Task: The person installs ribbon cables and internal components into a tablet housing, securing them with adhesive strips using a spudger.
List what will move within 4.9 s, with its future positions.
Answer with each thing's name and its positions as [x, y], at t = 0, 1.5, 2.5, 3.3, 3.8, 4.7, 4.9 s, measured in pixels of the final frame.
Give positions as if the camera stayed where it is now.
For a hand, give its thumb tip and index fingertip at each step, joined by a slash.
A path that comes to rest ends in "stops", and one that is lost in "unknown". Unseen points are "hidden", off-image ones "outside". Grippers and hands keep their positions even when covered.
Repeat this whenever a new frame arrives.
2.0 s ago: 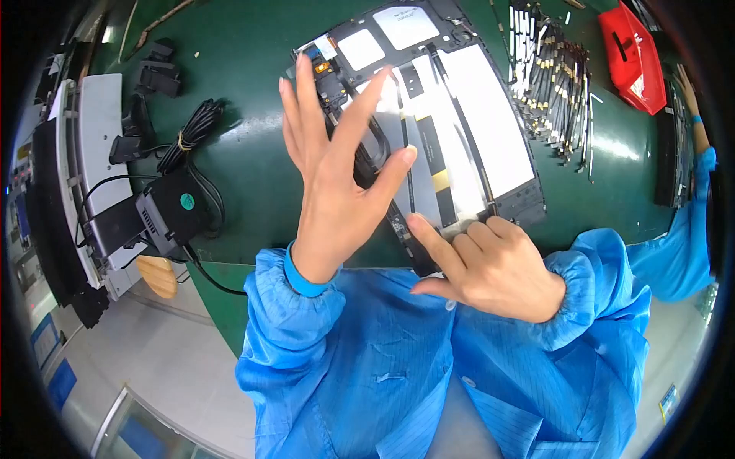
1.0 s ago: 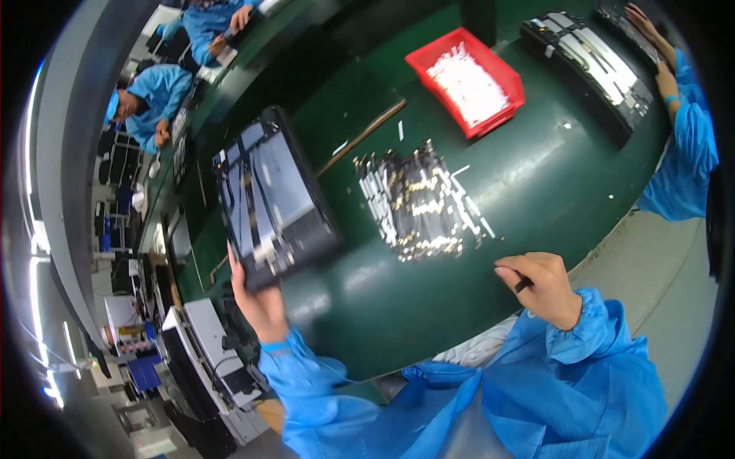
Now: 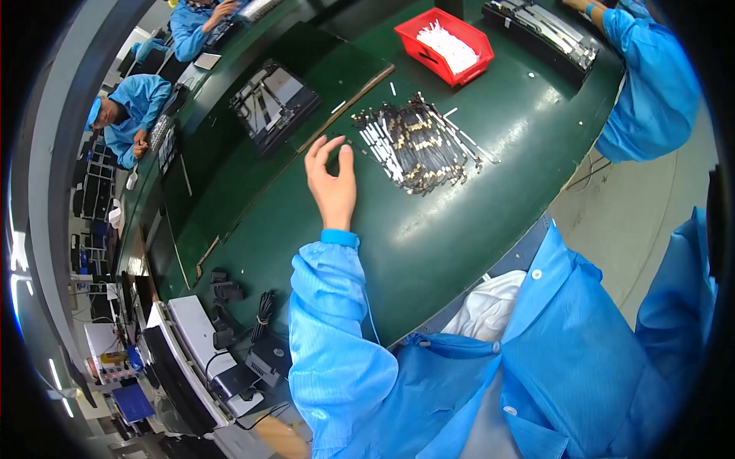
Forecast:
left hand: [346, 149]/[342, 141] [349, 150]/[344, 141] [360, 156]/[351, 147] unknown
right hand: [655, 166]/[609, 155] [612, 181]/[600, 188] [535, 114]/[535, 115] [533, 120]/[526, 110] unknown

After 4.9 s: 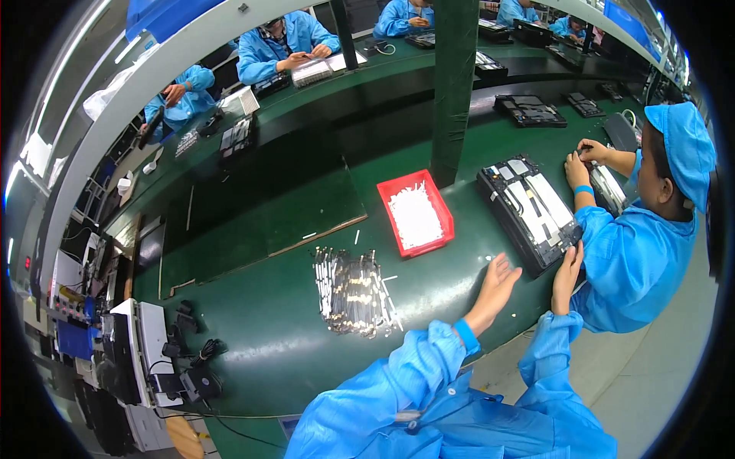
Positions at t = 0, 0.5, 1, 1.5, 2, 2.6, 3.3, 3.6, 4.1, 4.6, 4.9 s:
black tablet housing with silver panel: [532, 210] [529, 211] [528, 228] [350, 324] [282, 348] [299, 348] stops
black tablet housing with silver panel: [519, 223] [518, 221] [510, 237] [352, 330] [284, 353] [299, 352] hidden hidden hidden hidden hidden
flat black spudger: hidden hidden [578, 307] [476, 332] [336, 339] [370, 320] [392, 330] [404, 335] [369, 386] [362, 393] [362, 403]
thin black ribbon cable: hidden hidden hidden hidden hidden hidden [392, 314] [378, 348] [342, 370] [343, 379] [351, 384]
left hand: [517, 269]/[503, 254] [525, 238]/[512, 243] [524, 264]/[491, 245] [309, 401]/[307, 363] [277, 404]/[268, 382] [304, 405]/[278, 384] [306, 400]/[272, 386] [330, 405]/[325, 385] [347, 407]/[358, 397] [336, 416]/[348, 417] [335, 419]/[341, 419]
right hand: [574, 248]/[579, 240] [588, 250]/[581, 247] [580, 288]/[571, 275] [486, 327]/[473, 327] [332, 331]/[327, 314] [360, 316]/[365, 306] [385, 302]/[393, 307] [373, 333]/[377, 338] [339, 383]/[343, 383] [339, 405]/[336, 402] [338, 409]/[342, 407]

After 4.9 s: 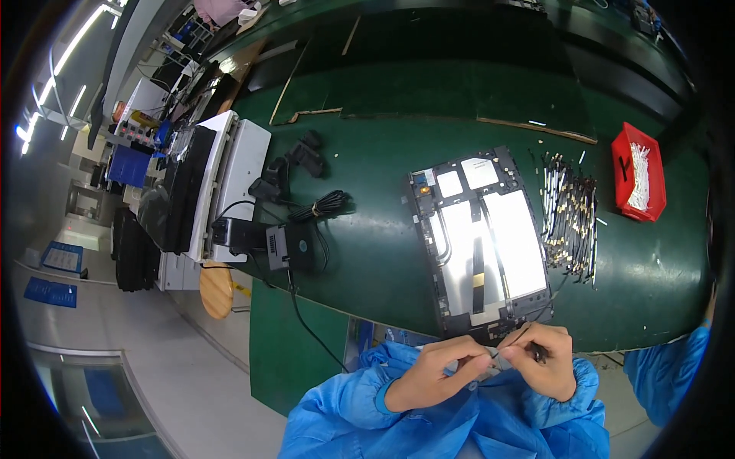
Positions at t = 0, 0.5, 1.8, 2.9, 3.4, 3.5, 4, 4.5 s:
flat black spudger: [536, 352] [512, 313] [468, 307] [460, 319] [481, 336] [489, 344] hidden hidden
thin black ribbon cable: [531, 322] [515, 289] [497, 250] [430, 336] [446, 331] [444, 330] [432, 325] [445, 276]
left hand: [484, 361]/[485, 361] [425, 354]/[427, 317] [432, 306]/[427, 300] [432, 318]/[428, 310] [443, 338]/[443, 325] [446, 329]/[446, 315] [450, 318]/[440, 313] [455, 283]/[448, 268]
right hand: [502, 350]/[504, 349] [491, 298]/[498, 298] [476, 311]/[474, 297] [454, 327]/[453, 310] [450, 328]/[452, 310] [476, 340]/[461, 315] [651, 183]/[654, 172] [474, 317]/[475, 298]

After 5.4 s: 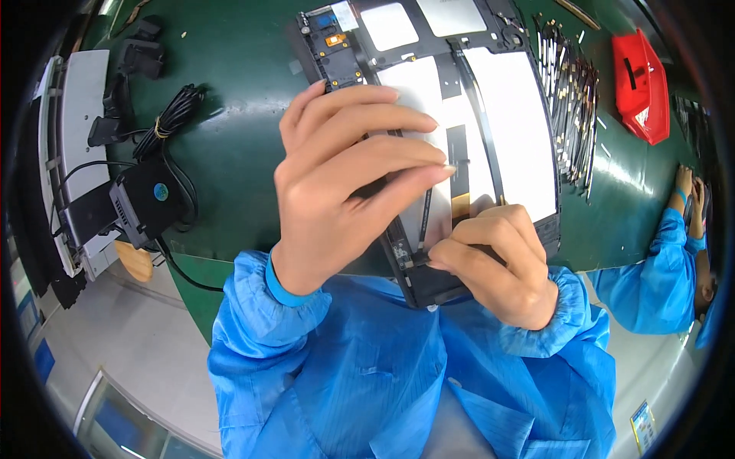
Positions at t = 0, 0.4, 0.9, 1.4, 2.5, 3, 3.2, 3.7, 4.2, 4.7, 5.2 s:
black tablet housing with silver panel: [439, 143] [439, 143] [439, 143] [439, 143] [450, 128] outside outside outside outside hidden hidden
thin black ribbon cable: [431, 189] [426, 182] [425, 157] [426, 150] [433, 131] outside outside outside hidden hidden hidden
thin black ribbon cable: hidden hidden hidden hidden hidden hidden hidden hidden [597, 198] [466, 175] [459, 208]
left hand: [417, 168]/[419, 157] [418, 167]/[415, 159] [413, 169]/[411, 148] [435, 282]/[411, 179] [401, 281]/[321, 196] outside outside [388, 193]/[411, 136] [381, 281]/[368, 235] [409, 313]/[379, 243] [382, 315]/[388, 260]
right hand: [455, 272]/[447, 247] [451, 272]/[444, 250] [448, 272]/[440, 253] [453, 284]/[445, 260] [525, 224]/[528, 149] [570, 186]/[568, 162] [563, 161]/[571, 149] [574, 153]/[575, 157] [595, 197]/[591, 207] [434, 228]/[439, 218] [433, 244]/[436, 238]

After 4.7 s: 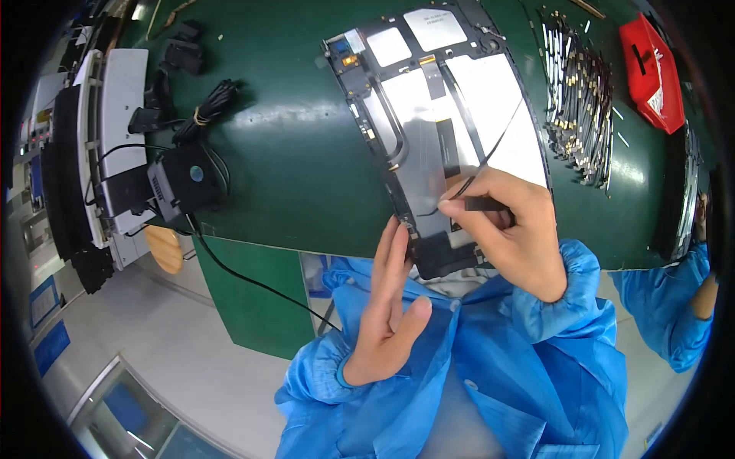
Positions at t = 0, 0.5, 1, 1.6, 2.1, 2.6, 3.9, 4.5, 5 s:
flat black spudger: hidden hidden hidden [442, 232] [444, 255] [481, 270] hidden hidden hidden
thin black ribbon cable: [485, 161] [478, 194] [461, 143] [427, 148] [370, 286] [422, 255] [386, 211] [435, 172] [433, 169]
left hand: [429, 298]/[403, 228] [401, 296]/[412, 247] [400, 292]/[416, 277] [410, 238]/[399, 214] [397, 248]/[389, 227] [416, 278]/[408, 252] [416, 212]/[408, 191] [424, 161]/[424, 150] [426, 160]/[425, 150]
right hand: [455, 212]/[460, 203] [455, 230]/[457, 223] [453, 232]/[452, 221] [446, 236]/[444, 220] [424, 250]/[425, 232] [436, 265]/[437, 247] [458, 254]/[449, 230] stops

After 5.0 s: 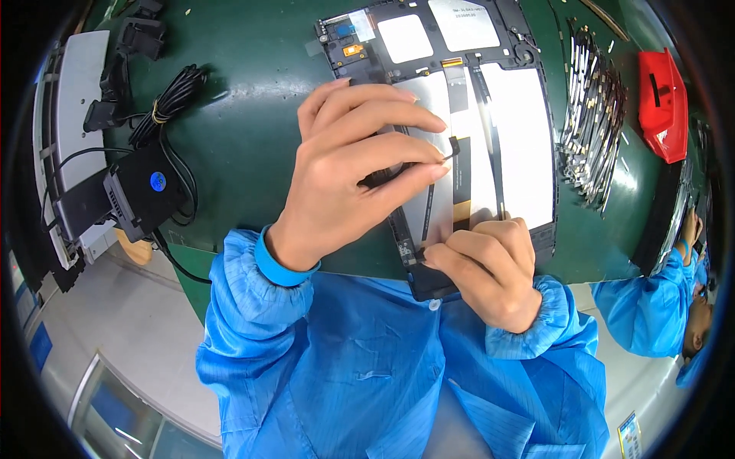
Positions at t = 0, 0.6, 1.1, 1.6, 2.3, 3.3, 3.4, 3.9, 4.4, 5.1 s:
black tablet housing with silver panel: [446, 147] [446, 147] [446, 147] [446, 147] [446, 147] [446, 147] [446, 147] [472, 65] hidden hidden
flat black spudger: hidden hidden hidden hidden [494, 162] [589, 175] [579, 187] hidden hidden hidden
thin black ribbon cable: [433, 184] [434, 142] [434, 142] [434, 142] [434, 171] [428, 152] [428, 152] hidden hidden hidden
left hand: [423, 169]/[425, 160] [429, 225]/[419, 159] [414, 172]/[422, 119] [411, 236]/[402, 182] [425, 264]/[422, 205] [436, 217]/[414, 136] [420, 214]/[384, 132] [306, 222]/[235, 78] unknown
right hand: [449, 271]/[439, 247] [444, 264]/[440, 250] [431, 299]/[440, 237] [442, 327]/[440, 224] [455, 163]/[459, 148] [541, 155]/[545, 109] [552, 173]/[560, 134] [592, 194]/[568, 144] [500, 179]/[508, 155] [669, 240]/[671, 234]

